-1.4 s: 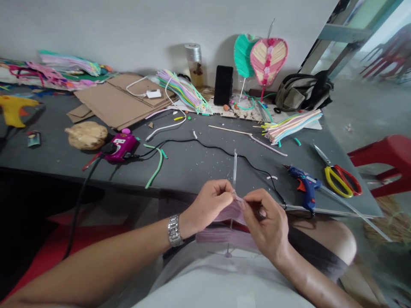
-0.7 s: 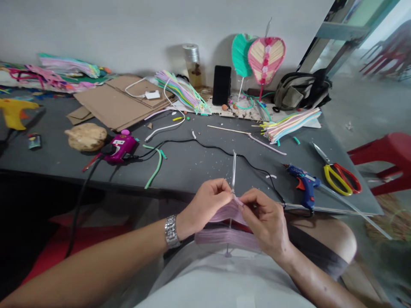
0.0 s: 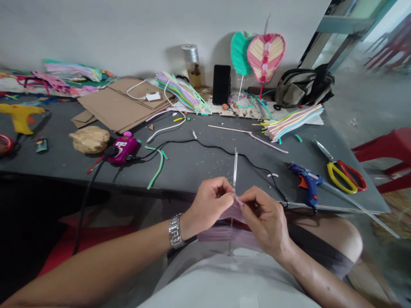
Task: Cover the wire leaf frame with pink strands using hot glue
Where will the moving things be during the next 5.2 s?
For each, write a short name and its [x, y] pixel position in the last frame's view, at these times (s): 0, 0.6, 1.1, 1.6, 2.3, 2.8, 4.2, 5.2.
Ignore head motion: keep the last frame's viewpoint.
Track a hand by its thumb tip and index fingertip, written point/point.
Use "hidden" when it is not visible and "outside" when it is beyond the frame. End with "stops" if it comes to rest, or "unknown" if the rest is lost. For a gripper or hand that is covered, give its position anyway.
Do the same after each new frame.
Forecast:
left hand: [235, 196]/[230, 199] [234, 196]/[228, 199] [238, 193]/[232, 199] [237, 197]/[233, 199] [241, 194]/[236, 197] [243, 192]/[235, 195] stops
right hand: [244, 204]/[240, 208] [238, 201]/[239, 207] [241, 200]/[243, 209] [242, 201]/[244, 210] [244, 200]/[245, 207] [249, 201]/[247, 204] [248, 197]/[249, 206] [247, 204]/[249, 207]

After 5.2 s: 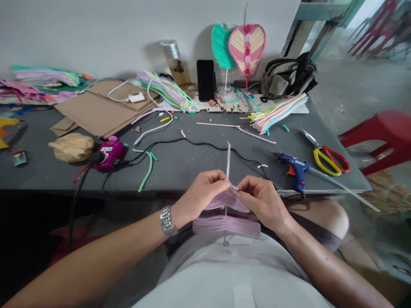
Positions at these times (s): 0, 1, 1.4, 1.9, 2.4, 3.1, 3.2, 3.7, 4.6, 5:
wire leaf frame with pink strands: [226, 212] [246, 161] [258, 167] [246, 161] [239, 163] [210, 164] stops
left hand: [232, 185]/[223, 190] [200, 162]/[206, 159] [248, 192]/[242, 202] [247, 185]/[242, 193] [243, 187]/[239, 193] [206, 183]/[207, 186] [209, 181]/[213, 180] [214, 183]/[219, 183] [212, 183]/[219, 183] [216, 188]/[218, 183]
right hand: [235, 195]/[238, 198] [282, 174]/[270, 176] [276, 185]/[267, 186] [252, 192]/[252, 196] [249, 185]/[251, 192] [225, 196]/[225, 197] [225, 197]/[224, 197] [228, 203]/[224, 197] [232, 196]/[230, 193] [295, 174]/[306, 175]

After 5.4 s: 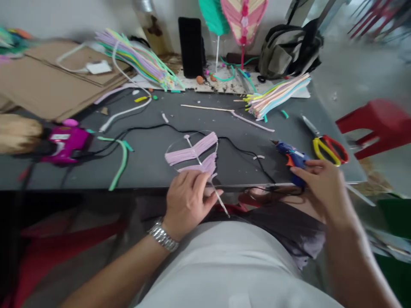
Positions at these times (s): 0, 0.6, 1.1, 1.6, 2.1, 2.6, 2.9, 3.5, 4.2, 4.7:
blue hot glue gun: [295, 157] [297, 163] [259, 191] [265, 191] [252, 196] [237, 198] stops
left hand: [217, 190]/[210, 179] [209, 194]/[208, 185] [208, 194]/[207, 185] [208, 195]/[211, 182] [207, 195]/[208, 182] [208, 195]/[209, 186] stops
right hand: [290, 167]/[303, 165] [301, 184]/[297, 178] [250, 204]/[245, 204] [261, 209]/[248, 207] [242, 206]/[238, 204] [229, 205]/[224, 196] [229, 205]/[223, 199] [230, 206]/[224, 201] [229, 205]/[224, 199] [230, 205]/[225, 202]

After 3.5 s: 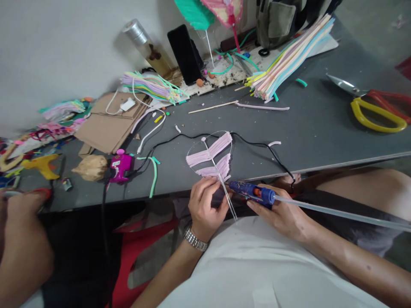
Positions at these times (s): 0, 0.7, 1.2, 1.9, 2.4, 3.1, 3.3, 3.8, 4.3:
right hand: [249, 201]/[243, 196] [247, 200]/[243, 194] [248, 200]/[244, 198] [247, 202]/[240, 192] [247, 200]/[249, 205] [248, 201]/[252, 206] [247, 201]/[247, 201] [248, 202]/[243, 196] [248, 201]/[255, 209]

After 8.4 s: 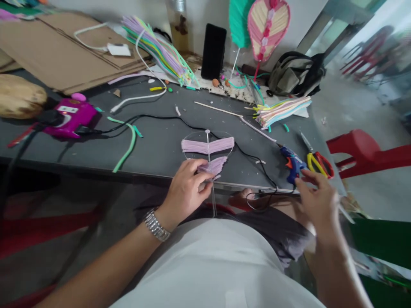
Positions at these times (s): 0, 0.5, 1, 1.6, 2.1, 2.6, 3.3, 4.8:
left hand: [210, 180]/[215, 177] [210, 180]/[215, 177] [211, 179]/[216, 177] [209, 176]/[215, 176] [212, 171]/[215, 174] [212, 170]/[216, 173] stops
right hand: [295, 180]/[299, 173] [222, 195]/[215, 190] [220, 175]/[218, 183] [219, 172]/[218, 179] [221, 169]/[218, 174] [222, 169]/[221, 174] [222, 169]/[220, 173] [217, 184]/[217, 186]

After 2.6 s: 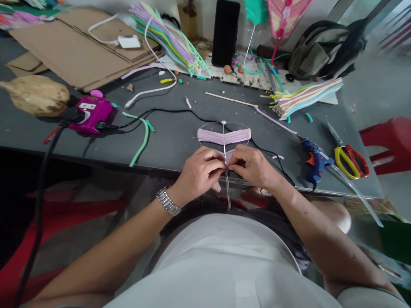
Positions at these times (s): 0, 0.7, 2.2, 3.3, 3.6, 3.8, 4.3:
right hand: [233, 164]/[232, 170] [234, 165]/[231, 169] [228, 181]/[228, 182] [227, 183]/[226, 180] [227, 185]/[225, 181] stops

